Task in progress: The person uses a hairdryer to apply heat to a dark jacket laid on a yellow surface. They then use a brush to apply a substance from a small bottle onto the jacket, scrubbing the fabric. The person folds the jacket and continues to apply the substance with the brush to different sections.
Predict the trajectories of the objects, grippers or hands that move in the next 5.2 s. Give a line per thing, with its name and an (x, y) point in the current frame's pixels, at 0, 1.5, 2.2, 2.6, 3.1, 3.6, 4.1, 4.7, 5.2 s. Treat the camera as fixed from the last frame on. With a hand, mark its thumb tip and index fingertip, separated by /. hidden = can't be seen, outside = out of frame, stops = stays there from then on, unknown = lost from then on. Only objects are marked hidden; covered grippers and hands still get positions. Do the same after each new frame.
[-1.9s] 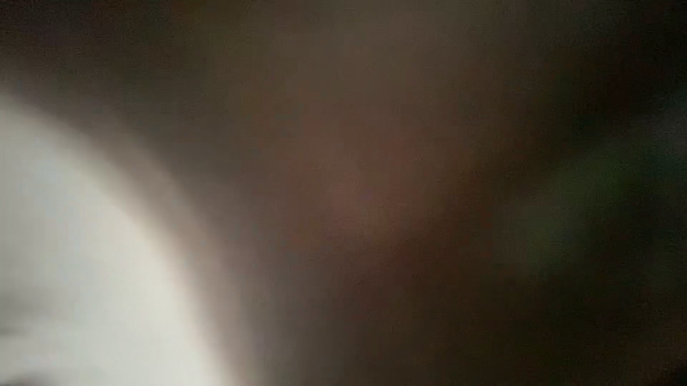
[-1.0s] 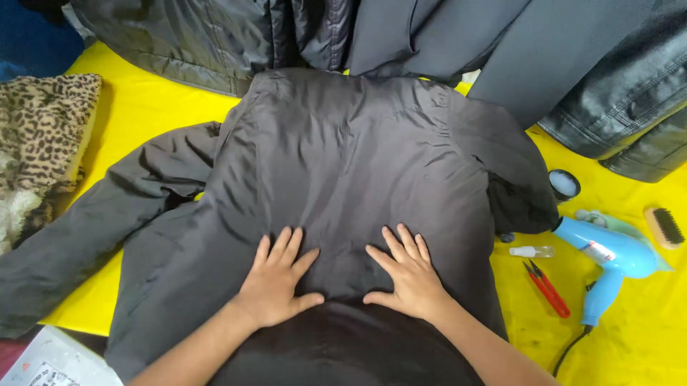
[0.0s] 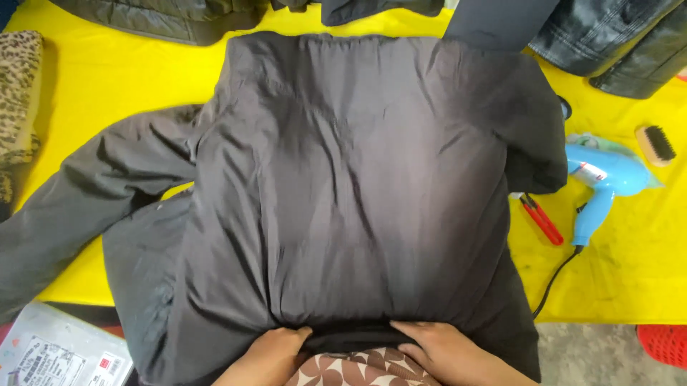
dark gray-brown jacket: (349, 209) (334, 240) (335, 210) (336, 206) (339, 205) (350, 196) (343, 206) (331, 205) (336, 199)
left hand: (308, 354)/(309, 342) (178, 305)/(169, 258) (332, 199)/(324, 159) (301, 148)/(301, 105) (421, 115)/(429, 67) (563, 88)/(609, 68) (376, 151)/(357, 105) (379, 162)/(374, 130) (199, 209)/(153, 182)
right hand: (401, 347)/(391, 322) (487, 319)/(479, 276) (373, 192)/(398, 194) (466, 145)/(464, 119) (449, 164)/(469, 132) (490, 193)/(495, 184) (562, 101)/(553, 80) (380, 181)/(390, 143) (414, 209)/(437, 169)

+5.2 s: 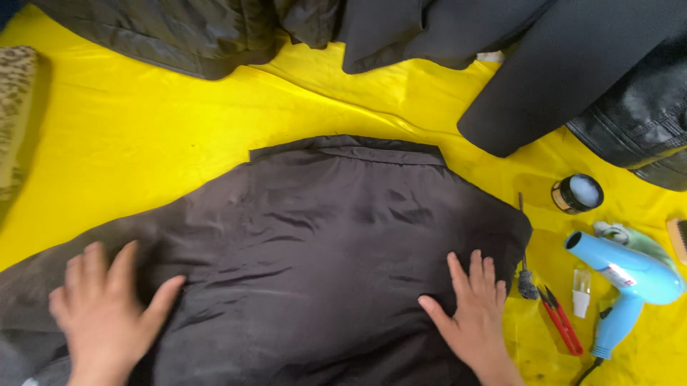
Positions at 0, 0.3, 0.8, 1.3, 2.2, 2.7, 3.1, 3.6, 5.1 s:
dark gray-brown jacket: (338, 284) (322, 306) (291, 314) (297, 340) (281, 338) (350, 348) (332, 307) (362, 298) (345, 317)
left hand: (184, 284)/(136, 248) (125, 339)/(58, 293) (70, 355)/(63, 301) (64, 320)/(33, 251) (41, 225)/(16, 191) (160, 197)/(134, 160) (183, 212)/(157, 176) (322, 213)/(302, 172) (335, 340)/(316, 267)
right hand: (423, 299)/(452, 255) (322, 272)/(329, 190) (294, 211)/(306, 152) (308, 238)/(314, 217) (436, 300)/(458, 225) (448, 309)/(451, 227) (338, 243)/(363, 193) (441, 245)/(470, 211) (361, 367)/(385, 295)

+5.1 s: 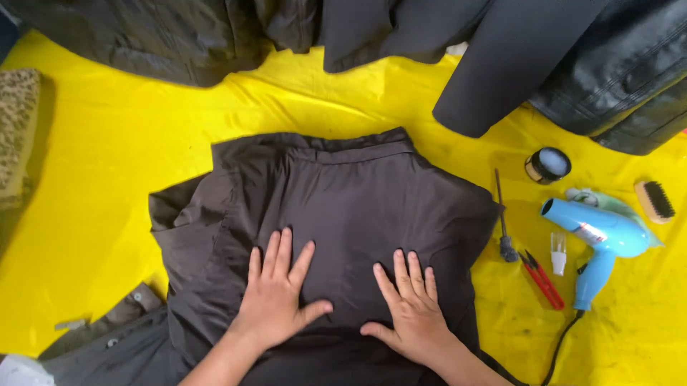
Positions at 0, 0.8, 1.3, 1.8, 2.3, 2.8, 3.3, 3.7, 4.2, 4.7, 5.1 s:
dark gray-brown jacket: (338, 279) (328, 258) (329, 265) (322, 258) stops
thin wooden applicator brush with blue-gray tip: (502, 218) (502, 218) (502, 218) (498, 212) (636, 164) (608, 161) (597, 161) (594, 164) (594, 167) (619, 158) (450, 180)
left hand: (333, 308)/(311, 244) (395, 242)/(378, 196) (293, 249)/(262, 207) (289, 249)/(264, 211) (286, 251)/(261, 212) (285, 253)/(259, 214) (286, 253)/(260, 215) (285, 252)/(262, 215) (287, 254)/(267, 216) (317, 253)/(290, 213) (394, 231)/(378, 194)
right hand: (359, 331)/(377, 267) (417, 194)/(441, 168) (422, 191)/(446, 169) (491, 226)/(499, 212) (598, 154)/(591, 155) (574, 161)/(566, 162) (563, 158)/(559, 165) (563, 163)/(559, 163) (563, 166)/(558, 169) (591, 151)/(580, 167) (421, 190)/(417, 195)

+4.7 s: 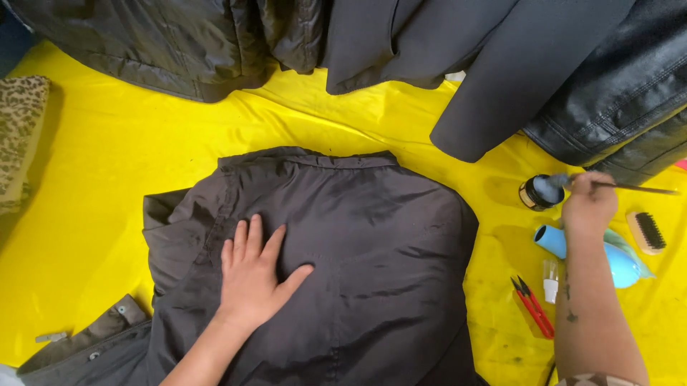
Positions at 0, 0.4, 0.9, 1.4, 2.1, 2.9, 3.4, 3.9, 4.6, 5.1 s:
thin wooden applicator brush with blue-gray tip: (612, 186) (445, 205) (440, 238) (431, 241) (469, 211) (429, 216) (429, 219) (414, 229) (420, 214) (437, 203)
left hand: (313, 267)/(288, 226) (390, 248)/(376, 210) (384, 263)/(362, 212) (382, 267)/(366, 219) (383, 262)/(371, 223) (373, 253)/(364, 235) (371, 257)/(356, 250) (352, 256)/(342, 246) (346, 268)/(316, 212) (346, 263)/(316, 212)
right hand: (585, 176)/(574, 192) (418, 209)/(414, 213) (388, 227)/(394, 222) (382, 238)/(388, 228) (427, 213)/(435, 212) (381, 216)/(393, 214) (385, 219)/(396, 219) (368, 222)/(374, 220) (372, 211)/(380, 209) (402, 206)/(413, 209)

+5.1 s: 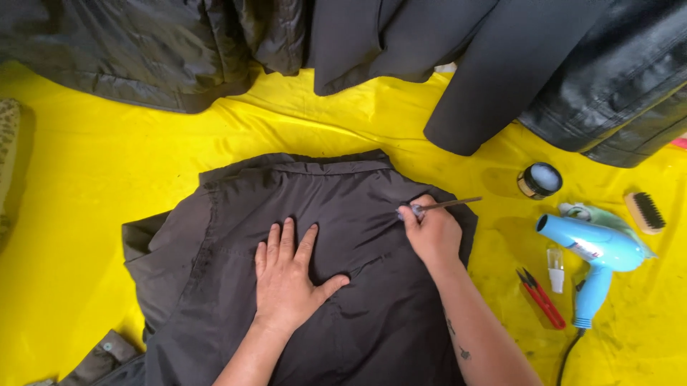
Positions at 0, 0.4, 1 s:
thin wooden applicator brush with blue-gray tip: (438, 206) (425, 218) (437, 209)
right hand: (401, 210)/(412, 212) (386, 221)/(394, 223) (401, 214)/(414, 216)

